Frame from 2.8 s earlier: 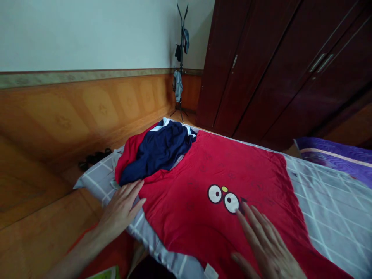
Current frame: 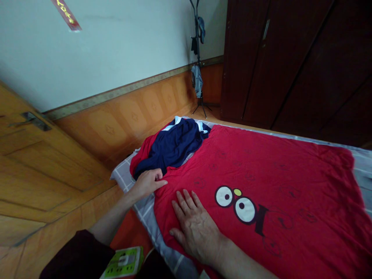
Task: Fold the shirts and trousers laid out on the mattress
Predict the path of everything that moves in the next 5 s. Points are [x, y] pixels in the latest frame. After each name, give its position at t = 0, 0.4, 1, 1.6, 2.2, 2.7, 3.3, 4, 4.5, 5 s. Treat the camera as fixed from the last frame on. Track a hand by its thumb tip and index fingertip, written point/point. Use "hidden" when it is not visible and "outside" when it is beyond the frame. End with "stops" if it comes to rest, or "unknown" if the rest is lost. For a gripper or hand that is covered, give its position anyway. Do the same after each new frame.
left hand: [166, 181]/[160, 183] [173, 180]/[167, 183] [181, 177]/[181, 178] [168, 177]/[172, 160] [164, 181]/[160, 175] [161, 177]/[155, 176] [194, 194]/[196, 196] [196, 174]/[199, 173] [187, 173]/[192, 164] [191, 168]/[192, 165]

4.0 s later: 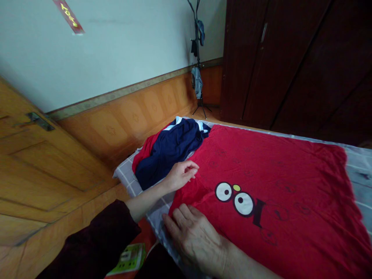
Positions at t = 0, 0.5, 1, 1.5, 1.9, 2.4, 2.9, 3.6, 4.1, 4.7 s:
red T-shirt with cartoon eyes: [241, 196] [239, 196] [236, 193] [231, 191] [230, 189] [230, 188] [231, 188] [232, 187] [234, 187] [233, 184]
left hand: [197, 171]/[200, 170] [189, 170]/[193, 162] [192, 165]/[193, 162] [191, 164]/[194, 161] [188, 163]/[192, 158] [191, 162]/[193, 160] [192, 165]/[194, 163] [192, 167]/[194, 163] [189, 165]/[196, 165] [200, 176]/[201, 177]
right hand: [173, 233]/[166, 220] [181, 226]/[180, 229] [192, 209]/[190, 210] [189, 206]/[183, 207] [183, 210]/[180, 214] [184, 216]/[177, 210] [183, 216]/[177, 214] [201, 203]/[197, 206] [200, 205]/[197, 208] [178, 218]/[179, 208]

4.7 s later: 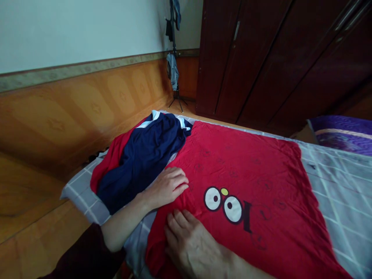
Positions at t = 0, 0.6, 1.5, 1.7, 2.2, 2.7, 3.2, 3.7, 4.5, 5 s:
red T-shirt with cartoon eyes: [227, 196] [238, 207] [223, 199] [224, 200] [218, 198] [218, 196] stops
left hand: [188, 185]/[188, 185] [191, 211]/[199, 185] outside outside [269, 228]/[269, 228] [269, 272]/[259, 252] [263, 266]/[257, 256] [251, 236]/[267, 235] [260, 249]/[287, 240] [264, 264]/[271, 247]
right hand: [165, 247]/[165, 232] [217, 242]/[219, 231] outside outside outside/[303, 278] outside [323, 258]/[318, 238] [301, 243]/[297, 236] [312, 250]/[296, 241] [296, 230]/[303, 239]

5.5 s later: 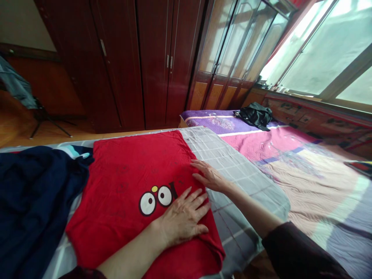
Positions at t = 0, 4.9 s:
right hand: [193, 174]/[189, 165] [101, 170]/[100, 157]

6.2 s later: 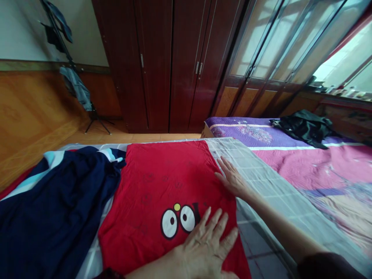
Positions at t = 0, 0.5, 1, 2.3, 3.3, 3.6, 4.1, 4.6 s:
red T-shirt with cartoon eyes: [173, 205] [173, 205] [173, 205] [177, 213] [175, 168] [174, 170] [174, 167] [188, 194]
left hand: outside/[239, 232] [234, 274]/[226, 223] outside/[180, 272] outside [153, 141]/[152, 143] [151, 142]/[149, 143] [119, 202]/[139, 192] [114, 250]/[134, 248]
right hand: [215, 176]/[215, 163] [222, 230]/[218, 200] outside outside [192, 140]/[196, 142] [191, 139]/[194, 144] [224, 183]/[213, 179] [265, 203]/[255, 205]

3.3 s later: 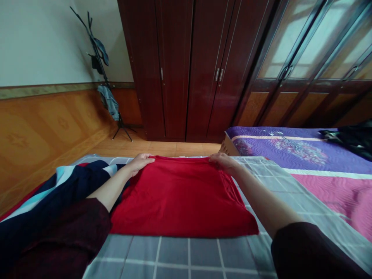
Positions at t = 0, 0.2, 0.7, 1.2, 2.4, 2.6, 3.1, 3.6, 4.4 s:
red T-shirt with cartoon eyes: [185, 194] [183, 195] [182, 194] [194, 258] [191, 268] [192, 272] outside stops
left hand: [159, 161]/[159, 161] [158, 160]/[156, 161] [108, 241]/[135, 227] outside [146, 203]/[143, 208] [144, 203]/[143, 202] [181, 252]/[184, 216] [182, 271]/[187, 228] outside/[144, 263]
right hand: [207, 162]/[213, 164] [205, 159]/[209, 164] [254, 239]/[236, 228] outside [225, 197]/[224, 201] [229, 198]/[228, 199] [189, 252]/[189, 214] [201, 235]/[197, 207] [201, 233]/[199, 207]

